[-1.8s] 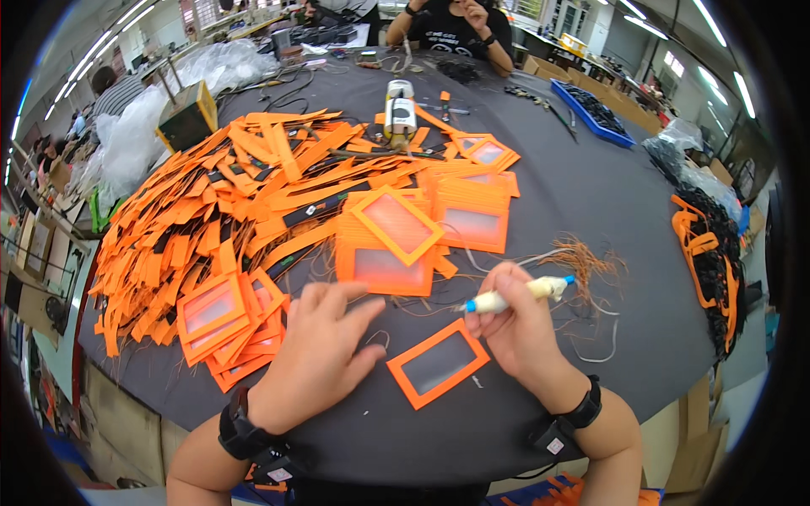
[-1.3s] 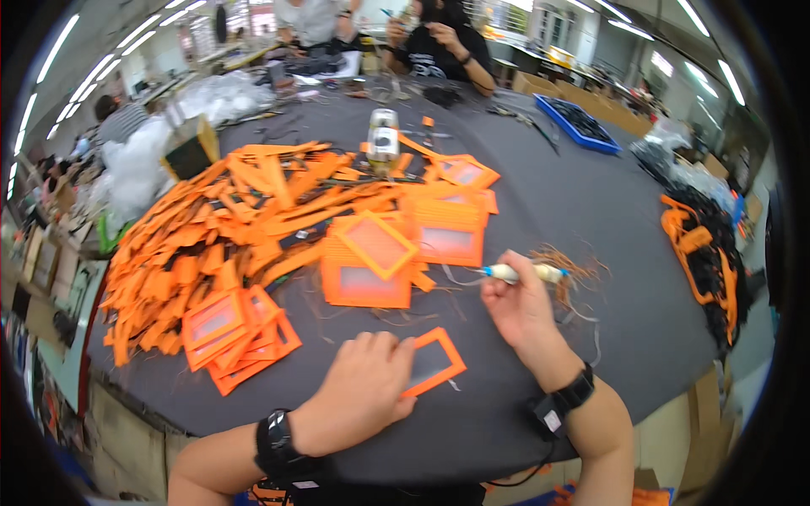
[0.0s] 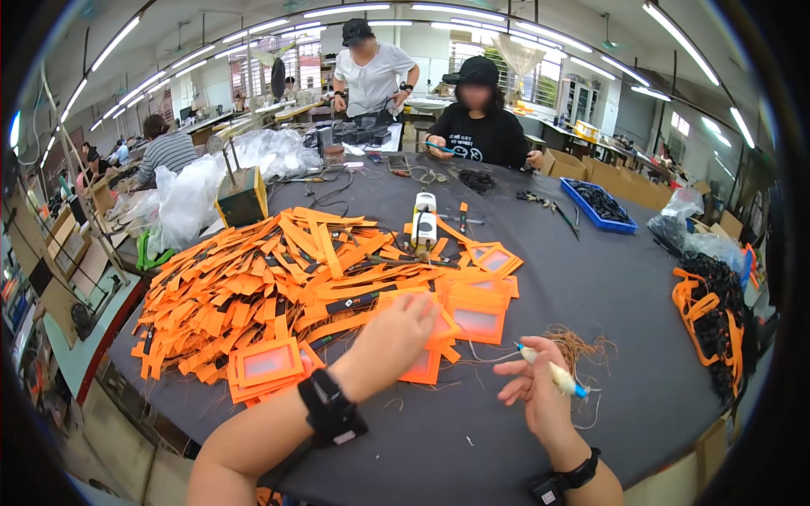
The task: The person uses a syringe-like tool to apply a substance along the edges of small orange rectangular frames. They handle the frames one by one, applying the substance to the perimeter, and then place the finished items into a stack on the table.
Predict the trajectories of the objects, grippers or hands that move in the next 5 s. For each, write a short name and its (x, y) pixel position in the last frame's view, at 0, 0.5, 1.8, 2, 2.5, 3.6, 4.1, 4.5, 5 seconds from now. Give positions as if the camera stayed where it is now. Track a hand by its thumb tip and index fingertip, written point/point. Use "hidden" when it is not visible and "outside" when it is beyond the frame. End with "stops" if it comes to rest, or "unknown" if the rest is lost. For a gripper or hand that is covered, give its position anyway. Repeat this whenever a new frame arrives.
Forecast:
cream and blue corded pen tool: (552, 371) (509, 408) (495, 386) (491, 387) (486, 395) (486, 400) (486, 400) (489, 394) (516, 372)
orange frame with clear window: (428, 319) (448, 408) (426, 439) (426, 439) (430, 441) hidden (430, 442) (422, 440) (421, 438)
left hand: (416, 340)/(431, 310) (429, 401)/(437, 364) (416, 409)/(410, 404) stops
right hand: (540, 351)/(524, 353) (469, 408)/(486, 388) (461, 386)/(463, 392) (456, 385)/(459, 391) (453, 391)/(456, 396) (448, 399)/(454, 403) (447, 399)/(455, 403) (455, 392)/(457, 397) (496, 361)/(493, 370)

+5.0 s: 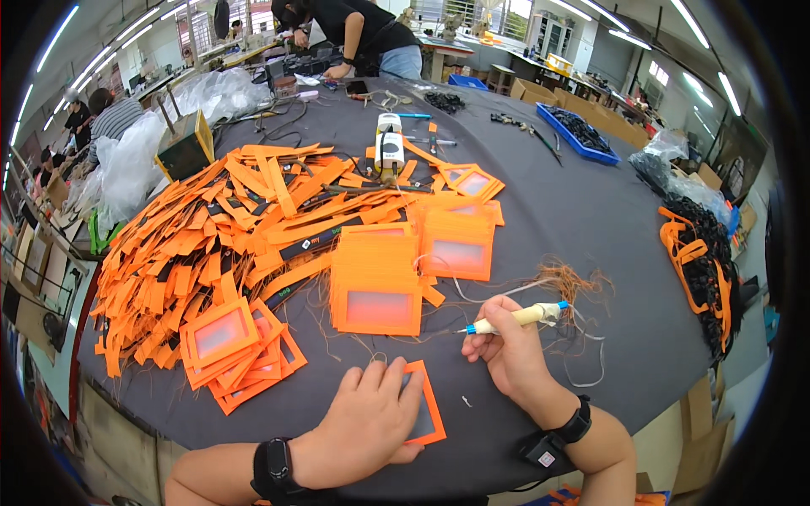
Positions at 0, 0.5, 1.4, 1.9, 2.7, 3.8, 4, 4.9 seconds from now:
cream and blue corded pen tool: (514, 319) (563, 352) (528, 351) (524, 352) (523, 351) (544, 347) (523, 356) (526, 359)
orange frame with clear window: (410, 405) (418, 369) (405, 350) (408, 355) hidden (408, 349) stops
left hand: (417, 447)/(411, 377) (430, 396)/(441, 327) (395, 340)/(426, 330) (401, 348)/(432, 337) unknown
right hand: (490, 307)/(487, 318) (534, 320)/(523, 301) (499, 340)/(497, 337) (497, 341)/(494, 337) (498, 342)/(495, 338) (515, 322)/(502, 315) (500, 334)/(487, 323) (499, 342)/(481, 341)

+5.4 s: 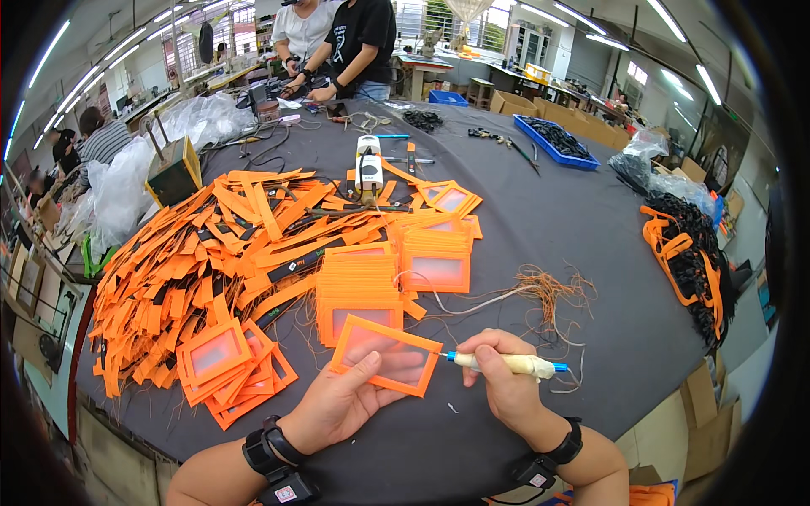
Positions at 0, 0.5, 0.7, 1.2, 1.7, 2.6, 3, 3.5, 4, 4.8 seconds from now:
cream and blue corded pen tool: (506, 363) (505, 369) (497, 372) (495, 370) (495, 370) (509, 362) (504, 379) (477, 384) stops
orange frame with clear window: (387, 355) (378, 350) (375, 348) (378, 349) (378, 349) (414, 388) (416, 406) stops
left hand: (375, 351)/(402, 342) (367, 345)/(391, 334) (365, 343)/(386, 331) (366, 344)/(389, 332) (367, 344)/(390, 332) (409, 383)/(418, 380) (421, 396)/(429, 389) stops
right hand: (480, 348)/(462, 350) (479, 356)/(470, 364) (466, 363)/(462, 372) (464, 361)/(459, 370) (465, 361)/(460, 371) (491, 352)/(470, 338) (467, 372)/(464, 353) (442, 389)/(449, 372) stops

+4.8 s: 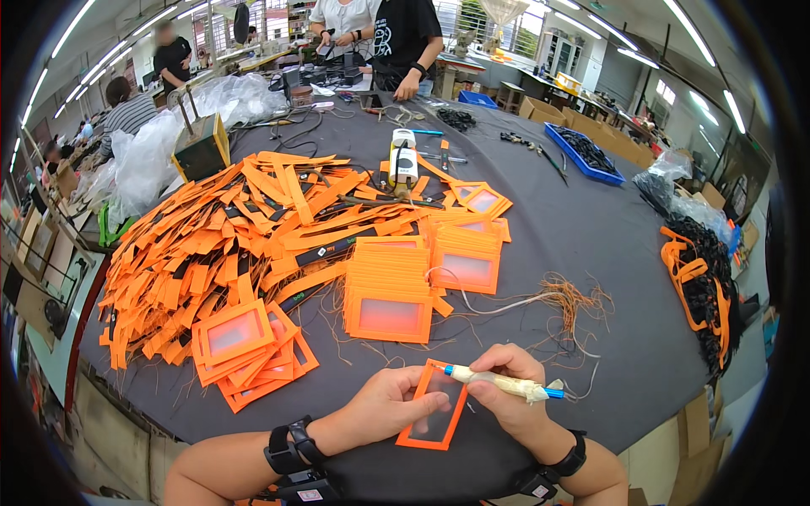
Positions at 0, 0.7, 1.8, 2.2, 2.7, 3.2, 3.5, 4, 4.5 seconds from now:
cream and blue corded pen tool: (502, 382) (521, 375) (536, 356) (571, 350) (566, 356) (566, 341) (567, 338) (527, 360) (558, 342)
orange frame with clear window: (434, 405) (438, 405) (455, 339) (347, 332) (255, 336) (228, 335) stops
orange frame with clear window: (390, 315) (390, 315) (390, 315) (390, 315) (390, 315) (390, 315) (394, 301) (441, 343) (424, 346)
left hand: (443, 397)/(451, 386) (446, 396)/(455, 383) (413, 347)/(427, 336) (296, 338)/(304, 315) (273, 352)/(271, 321) (372, 332)/(388, 291) (381, 325)/(382, 306) (436, 368)/(423, 310) (404, 353)/(426, 345)
right hand: (469, 386)/(478, 367) (494, 368)/(496, 352) (504, 342)/(521, 324) (557, 327)/(547, 305) (547, 333)/(540, 310) (552, 324)/(534, 305) (549, 321)/(531, 303) (481, 358)/(506, 333) (551, 331)/(524, 310)

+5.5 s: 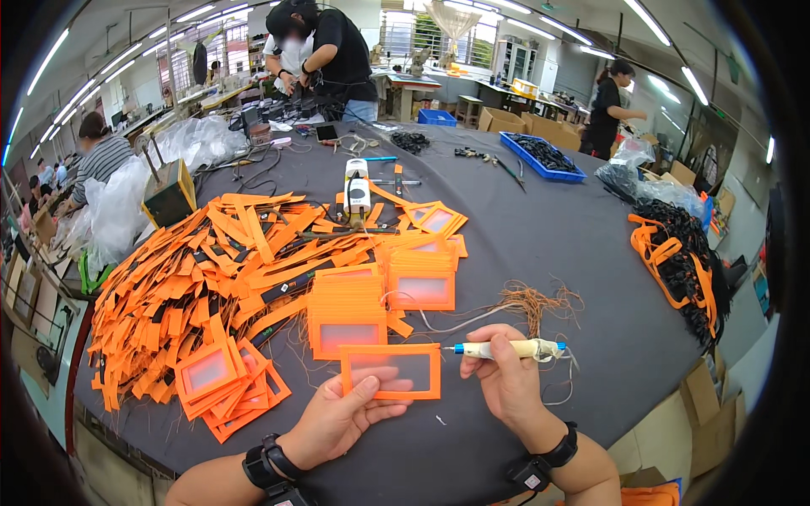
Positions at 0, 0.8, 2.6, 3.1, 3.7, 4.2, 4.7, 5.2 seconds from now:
cream and blue corded pen tool: (509, 350) (516, 349) (469, 375) (471, 372) (467, 384) (486, 372) (528, 348) (473, 368)
orange frame with clear window: (391, 372) (393, 374) (411, 395) (415, 377) (414, 377) (429, 393) (419, 363) (378, 333)
left hand: (369, 377)/(392, 370) (377, 381)/(397, 371) (405, 404)/(416, 391) (392, 389)/(400, 377) (387, 385)/(399, 377) (409, 413)/(419, 411) (388, 387)/(400, 388) (363, 367)/(383, 368)
right hand: (497, 338)/(474, 337) (505, 338)/(490, 336) (453, 379)/(450, 362) (458, 379)/(454, 358) (442, 389)/(445, 370) (456, 375)/(459, 356) (518, 347)/(506, 321) (469, 356)/(461, 358)

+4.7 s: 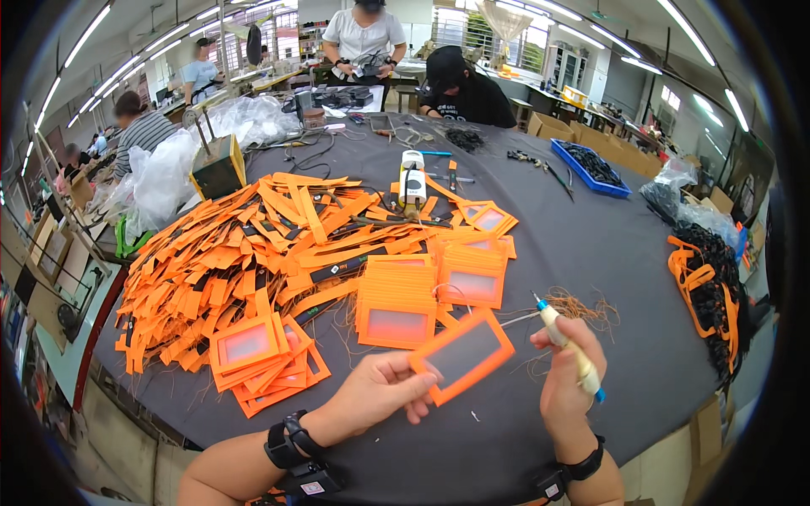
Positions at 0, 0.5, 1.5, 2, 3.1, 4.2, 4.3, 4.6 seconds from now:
cream and blue corded pen tool: (571, 350) (514, 367) (513, 366) (515, 364) (474, 365) (473, 361) (473, 361) (467, 361)
orange frame with clear window: (463, 357) (427, 323) (432, 326) (435, 328) (439, 326) (420, 307) (420, 307) (437, 322)
left hand: (431, 377)/(441, 380) (408, 355)/(427, 358) unknown
right hand: (563, 348)/(554, 323) (513, 354)/(503, 356) (513, 353)/(503, 354) (516, 349)/(505, 354) (446, 362)/(442, 353) (447, 357)/(439, 353) (446, 356)/(438, 352) (440, 354)/(429, 349)

